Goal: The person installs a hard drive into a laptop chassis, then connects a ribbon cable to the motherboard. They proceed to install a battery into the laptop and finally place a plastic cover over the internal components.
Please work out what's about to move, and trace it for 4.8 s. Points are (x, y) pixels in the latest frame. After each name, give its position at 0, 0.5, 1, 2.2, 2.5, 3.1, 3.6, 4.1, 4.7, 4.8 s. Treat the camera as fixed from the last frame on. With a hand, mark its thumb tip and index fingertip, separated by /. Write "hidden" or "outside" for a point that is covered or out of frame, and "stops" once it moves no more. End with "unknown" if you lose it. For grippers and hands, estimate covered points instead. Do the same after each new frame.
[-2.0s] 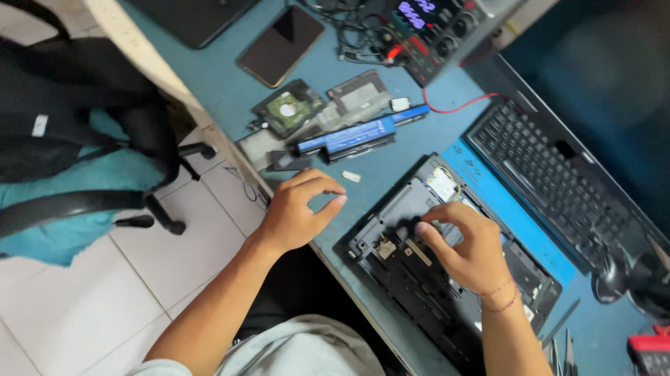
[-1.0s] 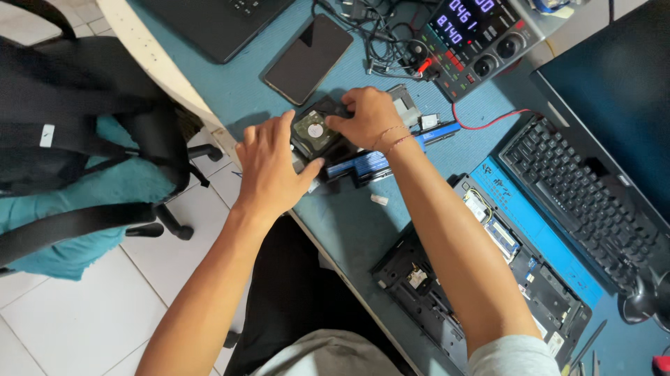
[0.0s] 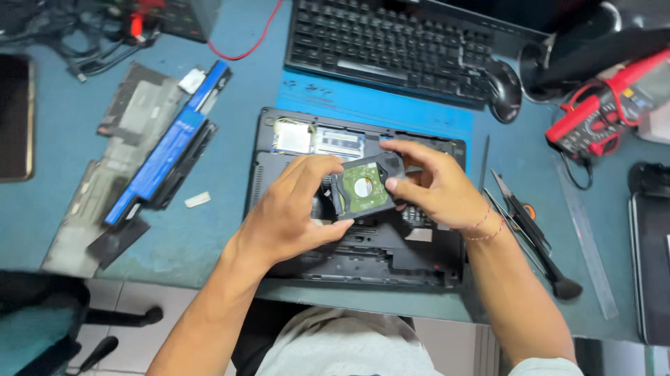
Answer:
laptop hard drive with green circuit board: (366, 187) (448, 195) (445, 187) (446, 187) (444, 188) (444, 188) (434, 187) stops
left hand: (344, 218)/(342, 168) (419, 212)/(443, 168) (420, 201)/(438, 161) (422, 205)/(439, 170) (420, 202)/(436, 167) (419, 203)/(431, 166) (405, 203)/(412, 163) (404, 193)/(410, 165) (403, 181)/(409, 163) (400, 181)/(404, 167)
right hand: (388, 184)/(381, 145) (458, 221)/(469, 173) (453, 215)/(464, 168) (461, 209)/(469, 173) (466, 210)/(471, 175) (437, 205)/(437, 172) (439, 199)/(426, 184) (446, 197)/(441, 174) (462, 205)/(461, 174) (462, 204)/(461, 172)

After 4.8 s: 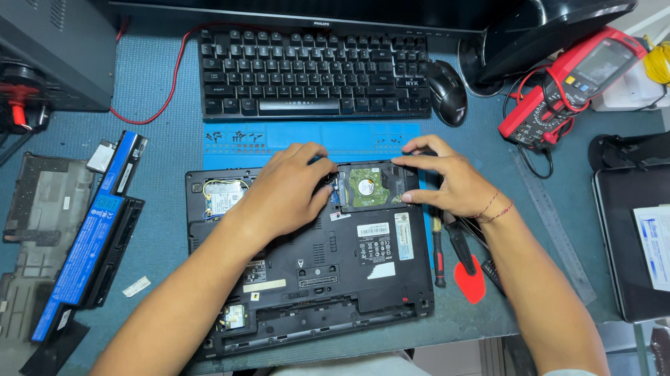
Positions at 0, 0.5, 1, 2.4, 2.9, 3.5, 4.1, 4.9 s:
laptop hard drive with green circuit board: (372, 186) (373, 187) (373, 187) (386, 186) (376, 187) stops
left hand: (325, 191)/(329, 171) (330, 183)/(332, 180) (329, 189)/(333, 186) (354, 216)/(367, 157) (352, 219)/(366, 159) (353, 219)/(362, 164) (353, 217)/(361, 167) (348, 211)/(357, 164)
right hand: (402, 198)/(396, 162) (407, 190)/(400, 165) (408, 173)/(398, 158) (409, 163)/(398, 154) (397, 210)/(393, 164) (397, 211)/(389, 174) (398, 208)/(390, 178) (406, 207)/(390, 177)

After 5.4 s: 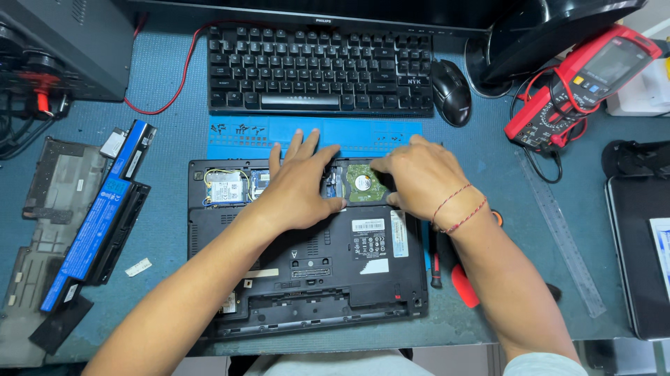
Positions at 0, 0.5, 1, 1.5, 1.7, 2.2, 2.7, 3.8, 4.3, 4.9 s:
left hand: (341, 206)/(334, 149) (305, 198)/(306, 156) (306, 206)/(310, 175) (305, 203)/(311, 168) (309, 183)/(315, 172) (316, 170)/(312, 177) (324, 176)/(328, 179) (319, 174)/(319, 177) stops
right hand: (389, 205)/(377, 172) (335, 178)/(333, 169) (331, 177)/(336, 177) (332, 178)/(337, 177) (330, 175)/(334, 180) (342, 175)/(336, 174) (344, 171)/(346, 179) (341, 175)/(343, 179) (336, 175)/(335, 171) (335, 188)/(325, 185)

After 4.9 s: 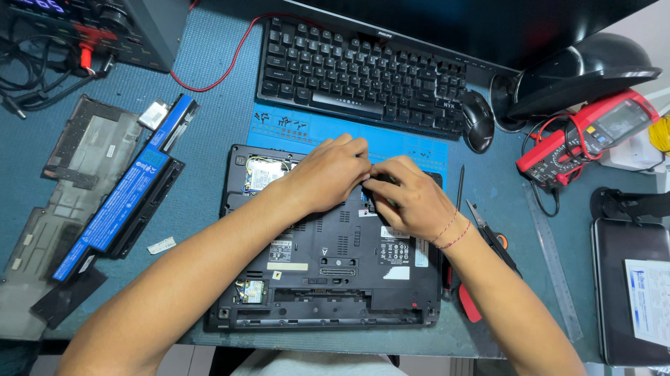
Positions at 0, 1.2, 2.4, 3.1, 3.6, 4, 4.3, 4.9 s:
left hand: (363, 173)/(359, 179) (348, 190)/(356, 168) (347, 191)/(359, 166) (345, 194)/(355, 159) (345, 194)/(355, 158) (345, 195)/(353, 160) (346, 195)/(354, 158) (344, 193)/(354, 152)
right hand: (376, 192)/(367, 187) (374, 189)/(364, 183) (368, 182)/(369, 181) (365, 178)/(365, 179) (376, 175)/(373, 177) (377, 181)/(375, 179) (372, 180)/(372, 180) (373, 178)/(372, 177)

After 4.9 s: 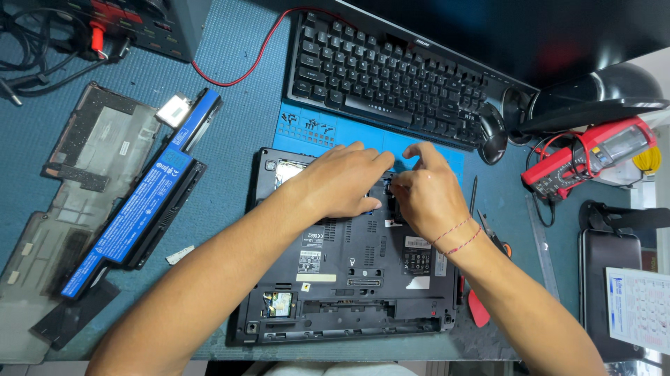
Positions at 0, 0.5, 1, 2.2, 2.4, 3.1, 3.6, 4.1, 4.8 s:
laptop hard drive with green circuit board: hidden hidden (428, 202) (456, 205) (454, 205) (442, 212) (432, 207) (423, 203) (421, 200)
left hand: (375, 203)/(387, 162) (377, 203)/(385, 170) (381, 204)/(394, 185) (388, 203)/(407, 196) (389, 204)/(408, 197) (386, 207)/(412, 199) (303, 180)/(314, 154) (312, 161)/(313, 156) (288, 145)/(304, 156)
right hand: (398, 187)/(397, 186) (397, 189)/(393, 187) (439, 193)/(439, 178) (455, 212)/(455, 186) (450, 217)/(454, 187) (435, 219)/(445, 185) stops

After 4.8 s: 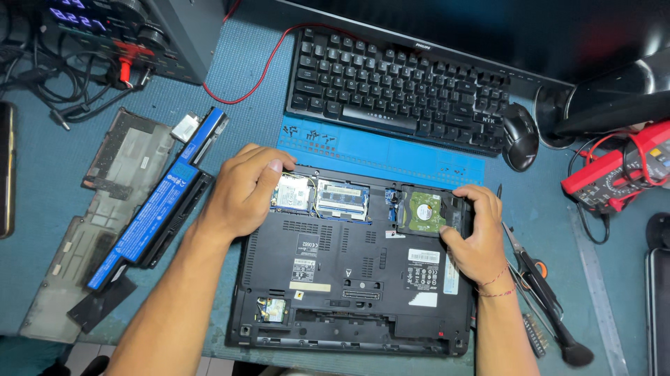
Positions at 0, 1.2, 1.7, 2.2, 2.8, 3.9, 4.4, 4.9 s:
laptop hard drive with green circuit board: (428, 212) (413, 204) stops
left hand: (274, 159)/(295, 168) (289, 188)/(313, 180) (283, 173)/(289, 174) (276, 178)/(273, 178) (268, 171)/(270, 172) (262, 179)/(265, 177) (261, 180)/(258, 161) (259, 191)/(256, 167)
right hand: (447, 229)/(456, 196) (404, 201)/(405, 181) (317, 201)/(308, 180) (324, 193)/(311, 180) (310, 186)/(304, 178) (303, 179)/(301, 178) (280, 177)/(280, 175) (274, 177)/(280, 174)

